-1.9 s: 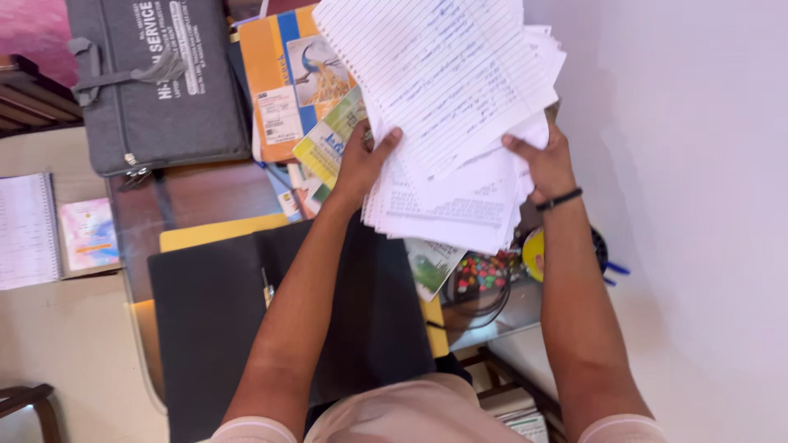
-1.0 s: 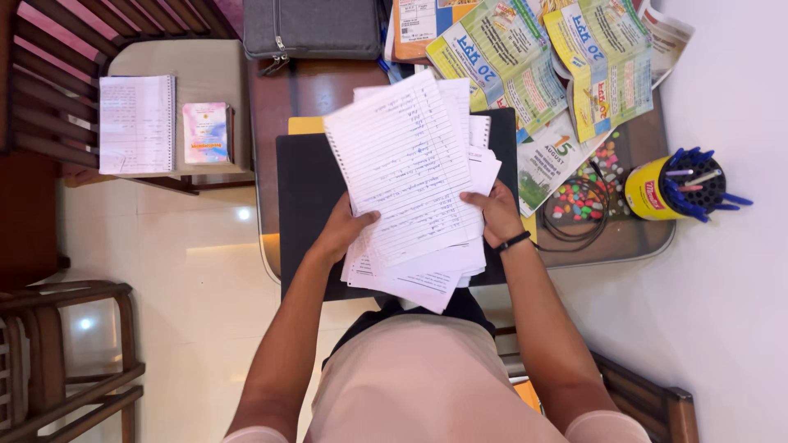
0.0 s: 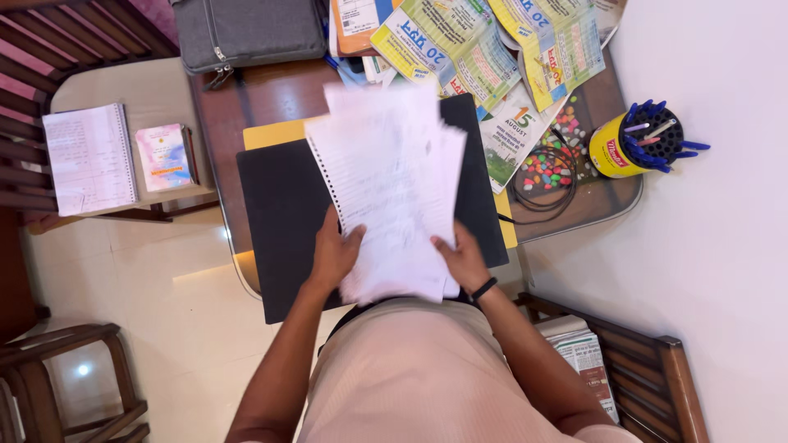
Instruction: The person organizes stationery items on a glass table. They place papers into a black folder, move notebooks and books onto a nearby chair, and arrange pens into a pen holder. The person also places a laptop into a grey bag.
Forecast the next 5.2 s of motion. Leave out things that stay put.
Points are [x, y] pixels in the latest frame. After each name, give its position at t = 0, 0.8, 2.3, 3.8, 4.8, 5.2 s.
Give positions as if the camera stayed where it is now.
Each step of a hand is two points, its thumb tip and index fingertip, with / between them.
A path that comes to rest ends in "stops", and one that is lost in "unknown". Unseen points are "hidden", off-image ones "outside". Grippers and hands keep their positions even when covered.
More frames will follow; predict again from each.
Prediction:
stack of handwritten lined papers: [389, 191] [449, 177] [388, 205] [390, 200] [402, 186] [427, 194]
left hand: [361, 227]/[345, 199] [388, 210]/[377, 194] [338, 216]/[330, 201] [332, 224]/[318, 209] [370, 252]/[354, 244] [382, 270]/[362, 261]
right hand: [433, 236]/[433, 220] [471, 205]/[493, 181] [454, 175]/[487, 131] [446, 199]/[445, 188] [477, 177]/[478, 175] [466, 200]/[466, 186]

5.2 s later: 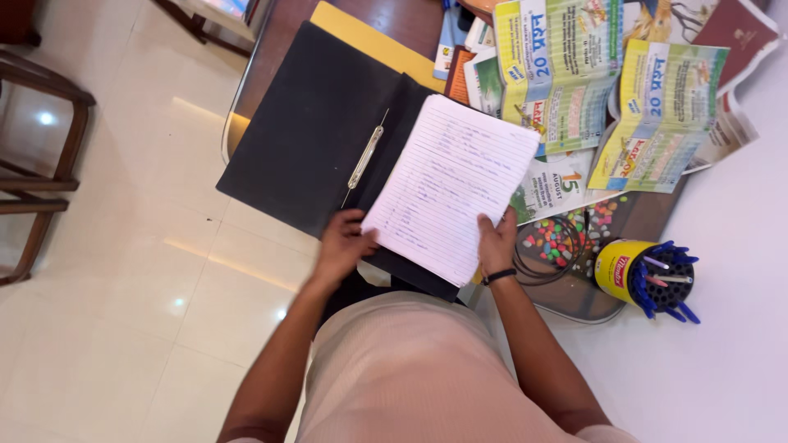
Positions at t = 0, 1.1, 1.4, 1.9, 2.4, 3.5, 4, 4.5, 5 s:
stack of handwritten lined papers: [452, 188] [454, 200] [454, 198] [462, 199] [469, 200] [467, 203] hidden hidden hidden
black folder with white cover: [363, 160] [401, 175] [398, 174] [402, 174] [406, 176] [433, 193] [469, 207] [468, 204] [487, 229]
yellow folder: [376, 46] [403, 25] [389, 41] [388, 57] [317, 132] stops
left hand: [369, 230]/[356, 211] [312, 155]/[299, 122] [297, 145]/[281, 110] [306, 147]/[291, 126] [301, 139]/[295, 124] [384, 171]/[398, 159] [437, 246]/[448, 226] [428, 251]/[437, 231] [410, 227]/[407, 191]
right hand: [482, 216]/[490, 203] [485, 229]/[507, 223] [500, 229]/[525, 227] [409, 190]/[420, 165] [417, 184]/[426, 157] [457, 212]/[444, 183] [490, 252]/[515, 234] [492, 237]/[511, 232] [506, 312]/[528, 316]

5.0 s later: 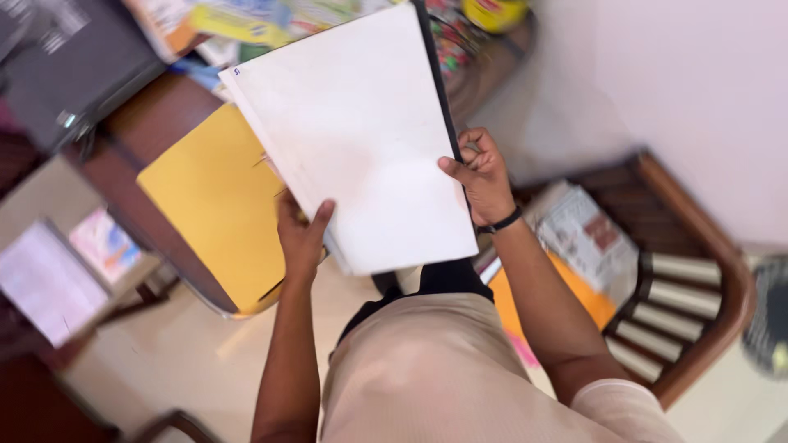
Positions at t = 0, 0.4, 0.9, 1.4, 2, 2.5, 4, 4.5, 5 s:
black folder with white cover: [355, 141] [417, 227] [507, 305] [513, 310] [512, 320] [516, 306] [565, 266] stops
yellow-green flyer: [252, 18] [252, 18] [252, 18] [252, 18] [252, 18] [252, 18] [252, 18] [339, 48] [400, 150]
left hand: [331, 204]/[303, 189] [434, 254]/[422, 246] [503, 293]/[494, 281] [520, 260]/[520, 241] [516, 274]/[507, 260] [508, 267]/[504, 253] [367, 141]/[343, 127] [356, 112]/[323, 103] [366, 196]/[350, 187]
right hand: [442, 164]/[456, 147] [504, 271]/[508, 255] [555, 329]/[561, 324] [537, 341]/[537, 347] [589, 316]/[603, 310] [597, 309]/[611, 304] [409, 68]/[401, 45] [369, 28]/outside [448, 133]/[446, 111]

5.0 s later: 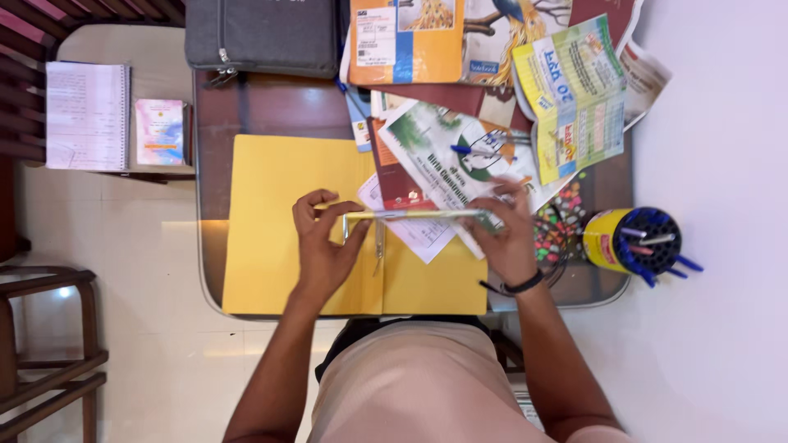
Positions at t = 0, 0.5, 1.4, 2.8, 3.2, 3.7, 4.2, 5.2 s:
yellow-green flyer: [412, 214] [376, 250] [365, 257] [357, 231] [338, 246] [268, 229] [136, 136] [154, 36]
yellow-green flyer: [573, 96] [573, 96] [586, 104] [351, 231] [325, 247] [248, 226] [117, 126] [154, 33]
left hand: [364, 224]/[356, 208] [341, 219]/[326, 200] [538, 156]/[534, 117] [330, 228]/[305, 203] [301, 242]/[290, 217] [235, 220]/[232, 196] [111, 137]/[122, 130] [146, 57]/[132, 31]
right hand: [465, 226]/[475, 209] [412, 236]/[424, 222] [602, 106]/[618, 80] [395, 227]/[410, 212] [390, 256]/[401, 235] [330, 225]/[343, 194] [197, 139]/[210, 132] [198, 60]/[206, 34]

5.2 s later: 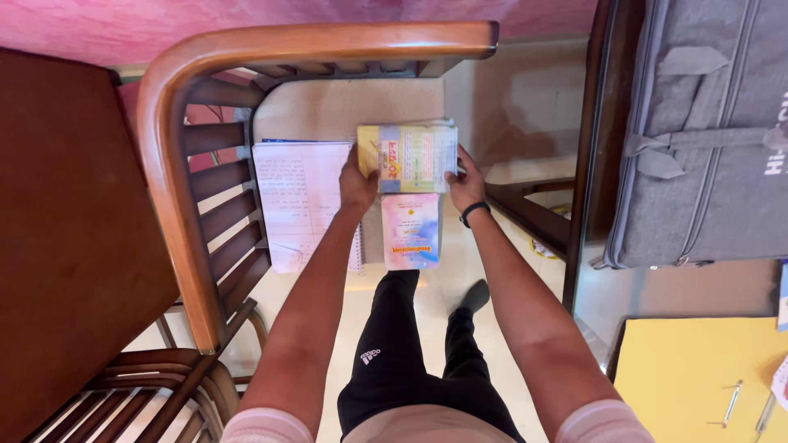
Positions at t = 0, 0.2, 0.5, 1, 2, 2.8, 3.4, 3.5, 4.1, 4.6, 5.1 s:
yellow-green flyer: [408, 158] [401, 155] [397, 150] [409, 177] stops
yellow-green flyer: [408, 155] [401, 152] [397, 147] [411, 176] stops
blue-capped ballpoint pen: outside outside outside outside outside outside outside outside outside outside [766, 362]
blue-capped ballpoint pen: outside outside outside outside outside [760, 262] [706, 221] [719, 243] [714, 277] [681, 252] [688, 259]
left hand: [378, 172]/[357, 140] [373, 174]/[351, 142] [364, 172]/[351, 150] [490, 352]/[490, 343] [724, 300]/[735, 282] [715, 194]/[720, 152] [700, 222]/[685, 195] [717, 235]/[711, 199] [764, 231]/[750, 203] [719, 204]/[726, 178] [753, 225]/[739, 217]
right hand: [443, 169]/[456, 135] [439, 167]/[452, 133] [434, 171]/[447, 149] [518, 375]/[515, 360] outside outside outside outside outside outside outside/[784, 360]

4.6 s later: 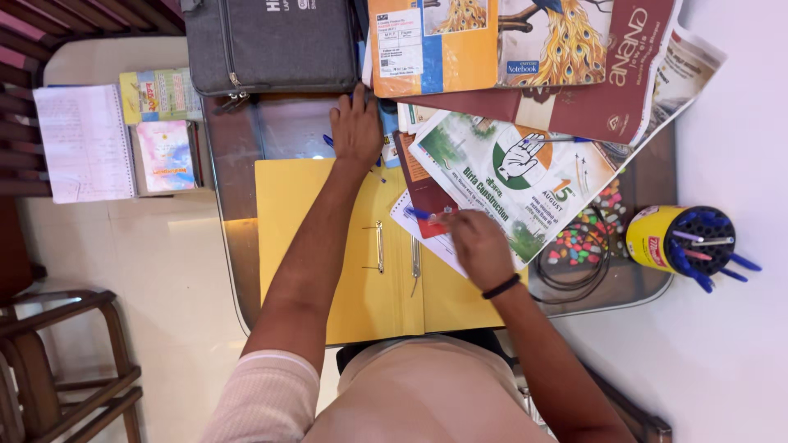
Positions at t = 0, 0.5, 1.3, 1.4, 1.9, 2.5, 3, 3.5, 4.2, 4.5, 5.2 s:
blue-capped ballpoint pen: [433, 217] [379, 222] [401, 221] [405, 213] [338, 150] [423, 222] [644, 340] [778, 343] outside outside outside
blue-capped ballpoint pen: [332, 143] [337, 148] [345, 157] [352, 173] [299, 192] [378, 251] [568, 333] [629, 283] [683, 311] [743, 292] [686, 323]
blue-capped ballpoint pen: [378, 158] [378, 158] [363, 160] [359, 155] [322, 204] [384, 193] [612, 296] [673, 256] [745, 270] outside [738, 291]
yellow pen holder: [680, 240] [680, 240] [680, 240] [680, 240] [680, 240] [680, 240] [680, 240] [695, 263] [722, 309] stops
left hand: [374, 114]/[370, 91] [380, 122]/[367, 114] [372, 127]/[378, 118] [363, 125]/[366, 117] [319, 199]/[312, 180] [393, 222]/[394, 216] [577, 314]/[576, 307] [638, 254]/[627, 260] [685, 271]/[668, 264] [734, 268]/[727, 251] [682, 283]/[674, 267]
right hand: [452, 229]/[445, 219] [402, 231]/[395, 221] [421, 228]/[420, 218] [419, 225]/[421, 214] [341, 170]/[355, 162] [407, 236]/[405, 226] [583, 327]/[576, 313] [712, 311]/[704, 303] [714, 350]/[689, 336] [720, 352]/[696, 325] [747, 291]/[750, 284]

